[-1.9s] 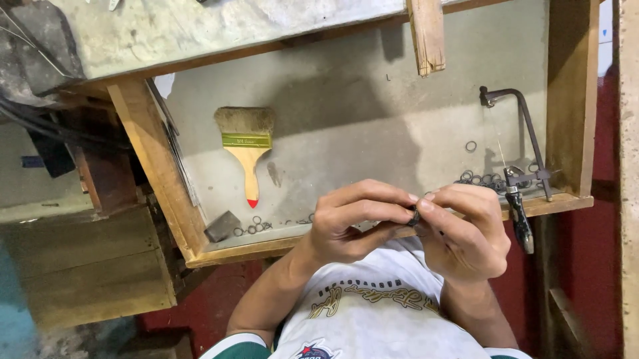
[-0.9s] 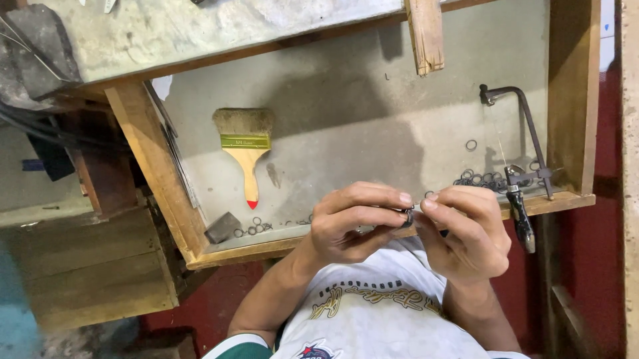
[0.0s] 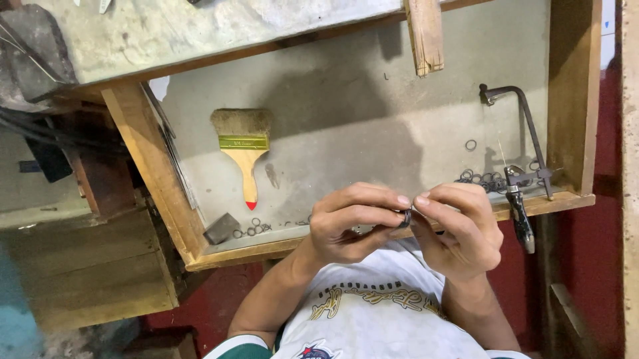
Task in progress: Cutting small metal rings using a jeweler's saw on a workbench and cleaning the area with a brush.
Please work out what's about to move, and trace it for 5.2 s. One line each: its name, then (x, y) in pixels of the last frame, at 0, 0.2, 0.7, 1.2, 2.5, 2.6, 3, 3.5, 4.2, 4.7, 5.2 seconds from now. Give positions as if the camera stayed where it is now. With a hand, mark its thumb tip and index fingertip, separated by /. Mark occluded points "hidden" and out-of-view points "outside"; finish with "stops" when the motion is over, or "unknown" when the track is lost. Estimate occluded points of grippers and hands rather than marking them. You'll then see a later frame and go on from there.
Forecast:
long thin metal file: hidden hidden hidden hidden (524, 267) (522, 266) (520, 267) (520, 269) (521, 271) (521, 269) (525, 233)
small coil of dark metal rings: (405, 217) (395, 214) (381, 223) (380, 227) (394, 197) (394, 199) (396, 199) (397, 201) (398, 201) (398, 203) (395, 198)
left hand: (403, 225)/(401, 221) (395, 222)/(393, 218) (373, 229)/(376, 226) (375, 233)/(373, 230) (393, 207)/(388, 202) (394, 210)/(389, 204) (394, 209)/(392, 203) (394, 211)/(392, 205) (396, 212)/(395, 204) (398, 212)/(395, 205) (394, 208)/(390, 202)
right hand: (406, 202)/(414, 200) (434, 147)/(441, 138) unknown

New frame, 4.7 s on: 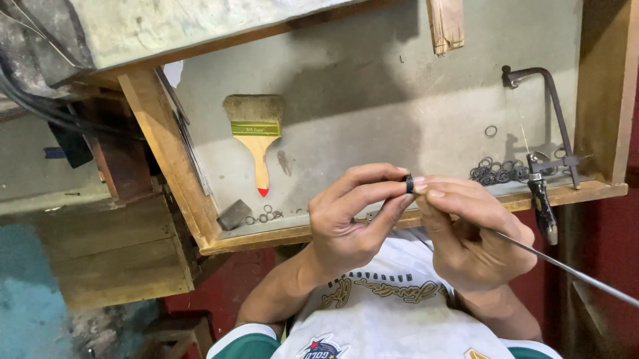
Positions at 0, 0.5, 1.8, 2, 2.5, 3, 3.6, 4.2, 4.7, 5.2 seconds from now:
long thin metal file: (539, 254) (546, 219) hidden hidden hidden hidden hidden hidden hidden hidden
small coil of dark metal rings: (409, 184) (406, 180) (409, 225) (408, 226) (410, 220) (417, 208) (409, 219) (414, 209) (415, 205) (466, 158)
left hand: (408, 194)/(405, 186) (405, 190)/(401, 184) (401, 229)/(406, 223) (398, 230)/(403, 225) (401, 224)/(406, 220) (408, 213)/(414, 209) (401, 222)/(407, 218) (407, 212)/(413, 209) (408, 207)/(415, 201) (389, 59)/(387, 56)
right hand: (425, 200)/(435, 198) (460, 191)/(464, 188) (400, 215)/(428, 220) (397, 216)/(428, 222) (395, 213)/(424, 215) (403, 205)/(431, 202) (399, 210)/(423, 217) (399, 203)/(425, 202) (400, 203)/(428, 198) (458, 168)/(476, 151)

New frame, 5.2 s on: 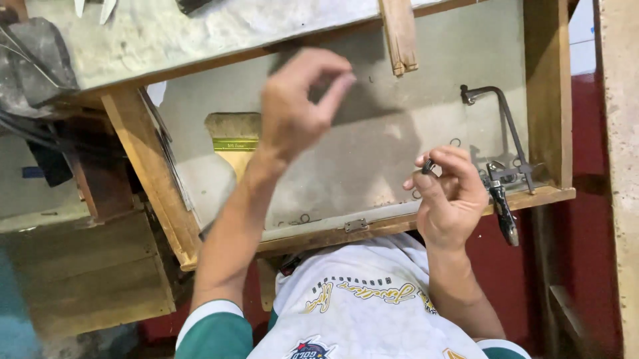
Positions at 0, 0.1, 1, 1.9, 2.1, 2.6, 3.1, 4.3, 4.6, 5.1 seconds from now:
small coil of dark metal rings: (427, 166) (434, 165) (413, 121) (400, 89) (399, 89) (400, 89) (400, 92) (399, 90) (399, 92) (399, 84)
single dark metal ring: hidden (318, 13) (299, 4) stops
left hand: (351, 78)/(350, 75) (315, 21)/(313, 25) (405, 120)/(410, 115) (391, 87)/(394, 86) (391, 83)/(394, 87) (394, 85)/(394, 88) (392, 89)/(391, 93) (392, 84)/(392, 83) stops
right hand: (420, 175)/(435, 159) (429, 176)/(440, 156) (412, 129)/(421, 116) (404, 94)/(413, 93) (404, 95)/(414, 94) (402, 96)/(412, 95) (402, 96)/(413, 96) (404, 92)/(413, 91) (405, 96)/(415, 94) (431, 121)/(446, 109)

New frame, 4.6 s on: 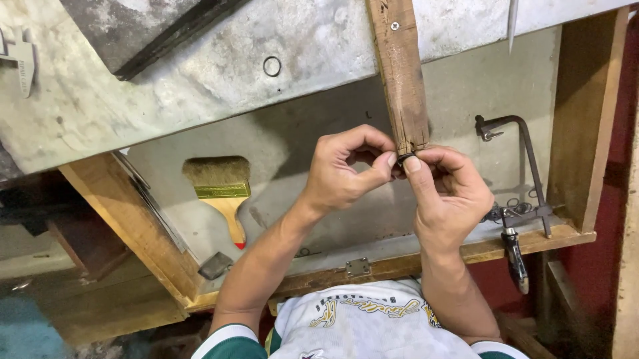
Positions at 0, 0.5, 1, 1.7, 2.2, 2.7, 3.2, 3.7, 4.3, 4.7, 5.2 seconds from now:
jeweler's saw: (528, 214) (528, 214) (552, 204) (475, 154) (465, 172) (433, 188) (421, 186) (425, 186) (421, 185) (424, 172) (423, 211)
left hand: (395, 155)/(397, 155) (395, 156)/(394, 156) (396, 157)/(393, 160) (397, 153)/(398, 150) (400, 155)/(399, 153) (398, 155)/(397, 153) (397, 154)/(394, 155) (400, 155)/(397, 153) (394, 144)/(397, 144) (393, 143)/(397, 142) (392, 141)/(392, 141)
right hand: (412, 157)/(424, 154) (443, 196)/(462, 180) (530, 237)/(522, 235) (443, 184)/(442, 164) (429, 193)/(434, 167) (412, 219)/(420, 195) (410, 224)/(418, 202) (411, 225)/(424, 195) (413, 225)/(412, 209) (416, 221)/(408, 212) (419, 244)/(419, 221)

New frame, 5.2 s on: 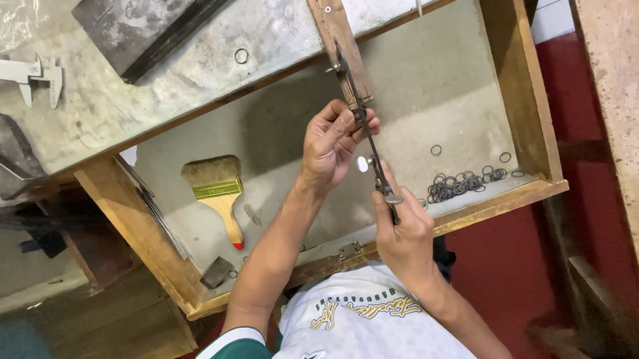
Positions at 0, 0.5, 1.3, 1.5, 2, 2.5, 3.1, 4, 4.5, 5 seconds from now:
jeweler's saw: (375, 158) (375, 150) (366, 127) (377, 160) (371, 133) (379, 169) (360, 209) (445, 211) (505, 179) (499, 178)
small coil of dark metal rings: (358, 114) (360, 116) (359, 115) (358, 116) (359, 115) (365, 122) (361, 115) (361, 115) (362, 117) (372, 162)
left hand: (348, 113)/(350, 114) (351, 113)/(351, 114) (349, 112)/(350, 113) (349, 113)/(349, 114) (348, 112)/(349, 111) (354, 125)/(357, 113) (352, 170)/(356, 164) (385, 172)/(380, 168) (345, 122)/(356, 123) (370, 163)/(368, 161)
right hand: (376, 186)/(373, 167) (375, 178)/(373, 156) (366, 164)/(363, 150) (374, 190)/(373, 168) (371, 178)/(369, 174) (381, 202)/(384, 178) (377, 230)/(375, 210) (413, 236)/(419, 217) (481, 214)/(498, 197) (468, 207)/(489, 192)

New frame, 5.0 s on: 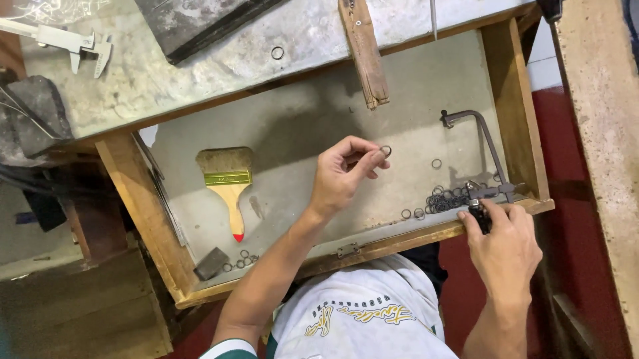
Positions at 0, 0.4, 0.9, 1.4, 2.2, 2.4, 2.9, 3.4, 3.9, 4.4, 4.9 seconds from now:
small coil of dark metal rings: (385, 152) (395, 185) (403, 193) (403, 196) (389, 220) (389, 226) (391, 235) (385, 238) (384, 241) (380, 234) (384, 228)
single dark metal ring: (278, 53) (278, 53) (277, 55) (385, 188) hidden hidden hidden hidden hidden hidden (373, 227)
left hand: (382, 154)/(380, 154) (393, 187)/(391, 181) (301, 78)/(275, 55) (387, 199)/(384, 186) (383, 225)/(384, 223) (383, 230)/(386, 228) (387, 241)/(389, 238) (379, 243)/(383, 238) (379, 246)/(383, 243) (376, 238)/(377, 233) (372, 233)/(369, 227)
right hand: (464, 215)/(484, 203) (403, 183)/(403, 174) (413, 191)/(408, 189) (417, 191)/(407, 190) (387, 217)/(397, 208) (386, 218)/(391, 211) (387, 226)/(392, 221) (382, 236)/(387, 226) (383, 237)/(385, 229) (383, 230)/(385, 226) (379, 232)/(390, 229)

